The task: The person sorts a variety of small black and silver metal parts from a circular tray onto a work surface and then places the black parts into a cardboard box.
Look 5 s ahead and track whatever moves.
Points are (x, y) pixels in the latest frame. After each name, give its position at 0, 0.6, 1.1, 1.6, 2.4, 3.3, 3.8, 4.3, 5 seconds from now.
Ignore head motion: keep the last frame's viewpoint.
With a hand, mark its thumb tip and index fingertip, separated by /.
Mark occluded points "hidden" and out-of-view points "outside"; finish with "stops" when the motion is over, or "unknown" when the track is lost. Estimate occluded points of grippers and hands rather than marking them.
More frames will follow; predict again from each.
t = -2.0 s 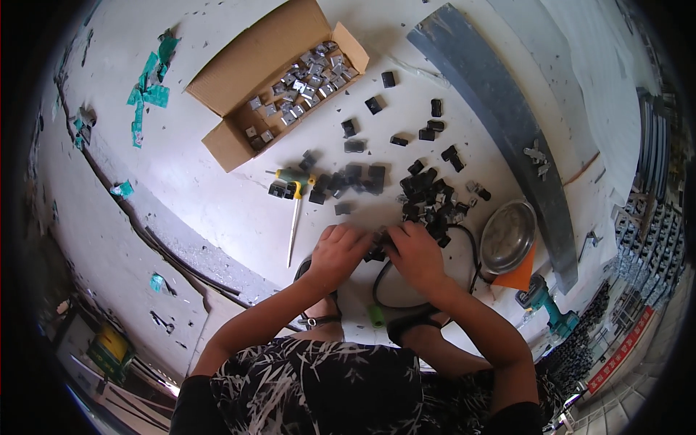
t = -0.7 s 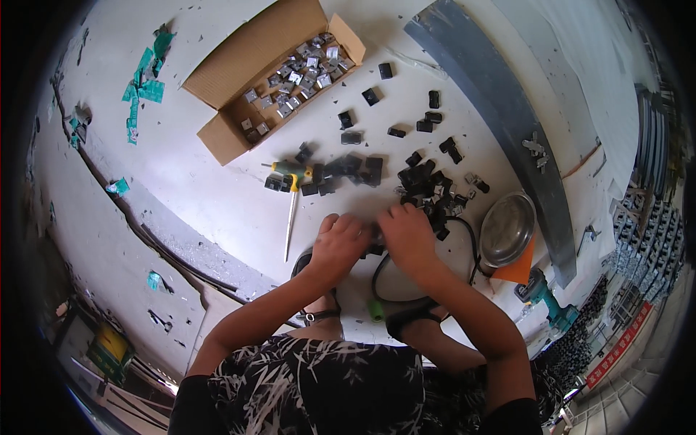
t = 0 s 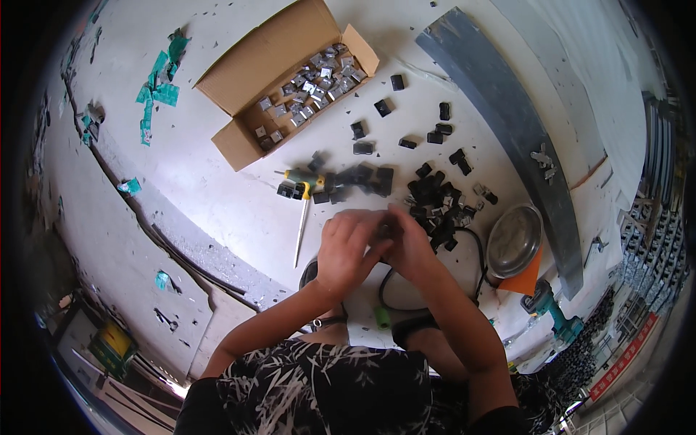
handful of silver metal clips: hidden (423, 250) (411, 249) (378, 190) hidden hidden hidden hidden hidden
handful of silver metal clips: hidden hidden hidden hidden (427, 232) (392, 225) (380, 146) hidden hidden
left hand: (379, 239)/(378, 217) (390, 261)/(391, 248) (370, 236)/(371, 227) (354, 222)/(348, 206) (373, 240)/(377, 234) (379, 230)/(383, 218) (348, 222)/(348, 203) (368, 225)/(371, 212) (342, 233)/(347, 223)
right hand: (395, 204)/(377, 211) (414, 252)/(421, 244) (403, 258)/(403, 246) (404, 165)/(370, 175) (419, 235)/(421, 226) (401, 220)/(393, 212) (396, 129)/(378, 129) (423, 235)/(423, 229) (416, 227)/(414, 223)

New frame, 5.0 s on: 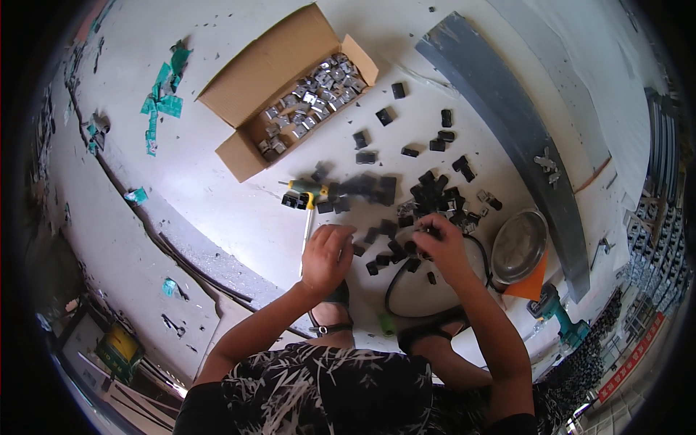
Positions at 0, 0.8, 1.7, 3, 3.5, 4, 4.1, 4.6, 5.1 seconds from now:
handful of silver metal clips: (424, 231) (410, 251) (434, 220) (438, 228) (433, 215) (440, 213) (427, 223) (439, 215) (436, 210)
left hand: (346, 241)/(350, 231) (358, 265)/(366, 254) stops
right hand: (419, 235)/(417, 230) (404, 263)/(412, 256) (432, 227)/(437, 220) (425, 233)/(432, 219) (425, 219)/(428, 212) (423, 217)/(431, 205) (417, 228)/(427, 217) (435, 216)/(437, 206) (422, 212)/(432, 199)

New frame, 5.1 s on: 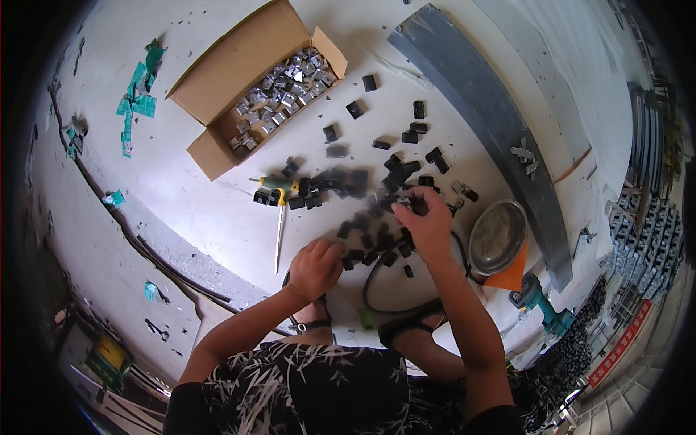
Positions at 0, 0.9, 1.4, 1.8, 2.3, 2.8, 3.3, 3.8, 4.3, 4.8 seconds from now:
handful of silver metal clips: (411, 203) (396, 201) (398, 200) (426, 193) (354, 138) hidden hidden hidden hidden hidden
handful of silver metal clips: hidden hidden hidden hidden hidden (447, 222) (440, 214) (413, 160) (431, 210) (398, 187)
right hand: (397, 206)/(407, 192) (386, 206)/(389, 196) (387, 199)/(399, 180) (414, 203)/(418, 189) (371, 114)/(350, 117) (444, 230)/(448, 215) (433, 222)/(439, 207) (407, 166)/(407, 155) (422, 217)/(434, 200) (385, 191)/(383, 177)

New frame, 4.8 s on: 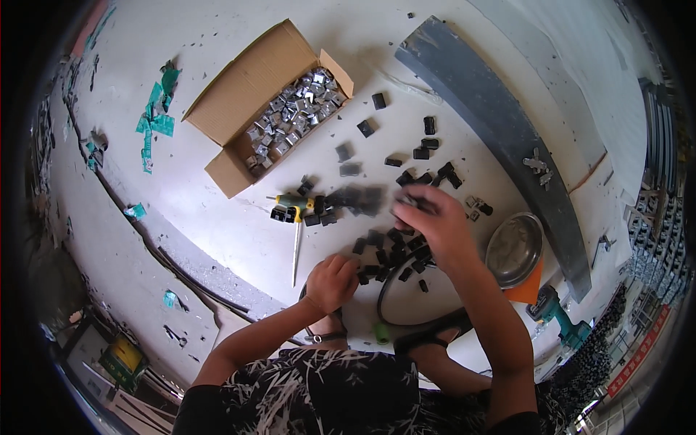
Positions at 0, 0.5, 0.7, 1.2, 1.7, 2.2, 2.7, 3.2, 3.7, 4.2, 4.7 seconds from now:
handful of silver metal clips: (411, 202) (441, 258) (433, 262) (427, 264) (421, 255) (400, 240) hidden hidden hidden hidden hidden
handful of silver metal clips: hidden hidden hidden hidden hidden hidden (463, 199) (474, 214) (479, 215) (442, 211) hidden
right hand: (398, 207)/(397, 193) (440, 266)/(443, 254) (431, 267)/(437, 257) (424, 264)/(431, 254) (424, 265)/(419, 253) (412, 245)/(397, 227) (454, 202)/(463, 178) (472, 221)/(474, 209) (493, 204)/(473, 198) (448, 198)/(429, 194) (474, 170)/(472, 158)

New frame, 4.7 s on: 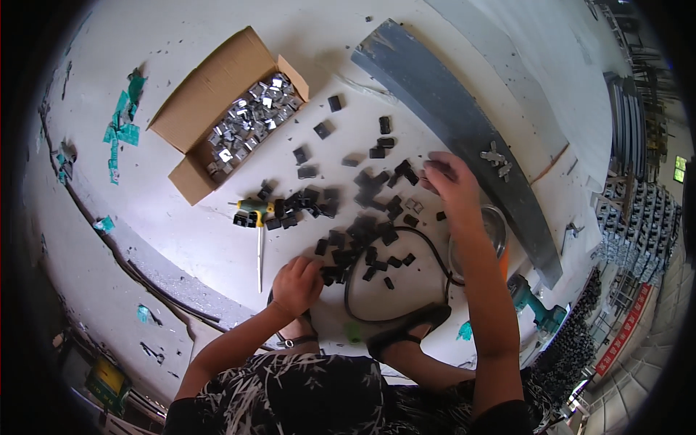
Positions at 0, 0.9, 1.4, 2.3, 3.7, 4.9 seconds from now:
round metal tray: (482, 241) (482, 241) (482, 241) (482, 241) (479, 256) (487, 261)
small silver metal piece: (413, 206) (411, 208) (470, 237) (507, 183) (516, 183) (510, 177)
left hand: (317, 276)/(321, 264) (317, 277)/(321, 265) (310, 274)/(313, 264) (299, 267)/(300, 258) (253, 225)/(246, 209) (292, 240)/(291, 227)
right hand: (428, 167)/(427, 156) (402, 215)/(408, 208) (463, 247)/(467, 236) (497, 184)/(500, 180) (450, 248)/(451, 242) (507, 181)/(515, 173)

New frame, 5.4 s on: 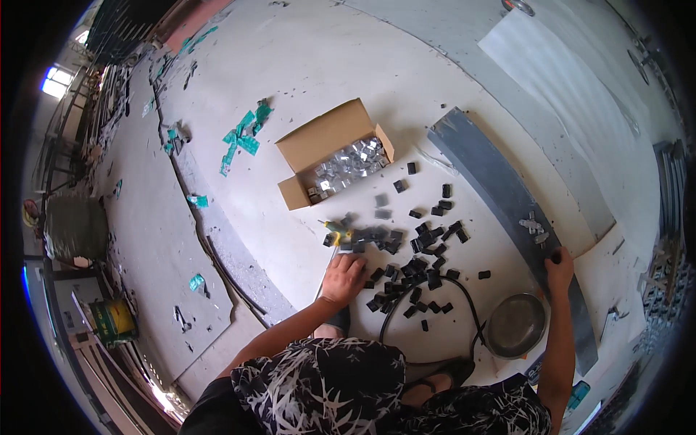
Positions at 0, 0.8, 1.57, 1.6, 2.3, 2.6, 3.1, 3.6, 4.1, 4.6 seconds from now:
T-handle hex wrench with green and yellow grip: (338, 236) (338, 236) (338, 236) (338, 236) (334, 244) (345, 248) (339, 258) (295, 267) stops
bunch of black plastic parts: (444, 202) hidden (443, 211) (442, 212) (449, 244) (442, 244) stops
small black plastic block: hidden hidden hidden hidden hidden hidden (344, 256) (322, 254) (338, 256) (358, 262)
left hand: (365, 273)/(364, 261) (372, 277)/(369, 262) (372, 216)/(372, 195) (371, 215)/(370, 193) (335, 256)/(346, 227) (355, 245)/(369, 233) (336, 261)/(343, 248) (293, 266)/(298, 254) (342, 262)/(348, 253) (368, 317)/(383, 302)
right hand: (548, 262)/(553, 254) (399, 218)/(395, 195) (450, 215)/(450, 206) (449, 217)/(450, 213) (451, 252)/(460, 245) (426, 287)/(436, 273) (430, 323)/(444, 310) (415, 309)/(422, 293) (391, 317)/(389, 311) (401, 318)/(400, 313)

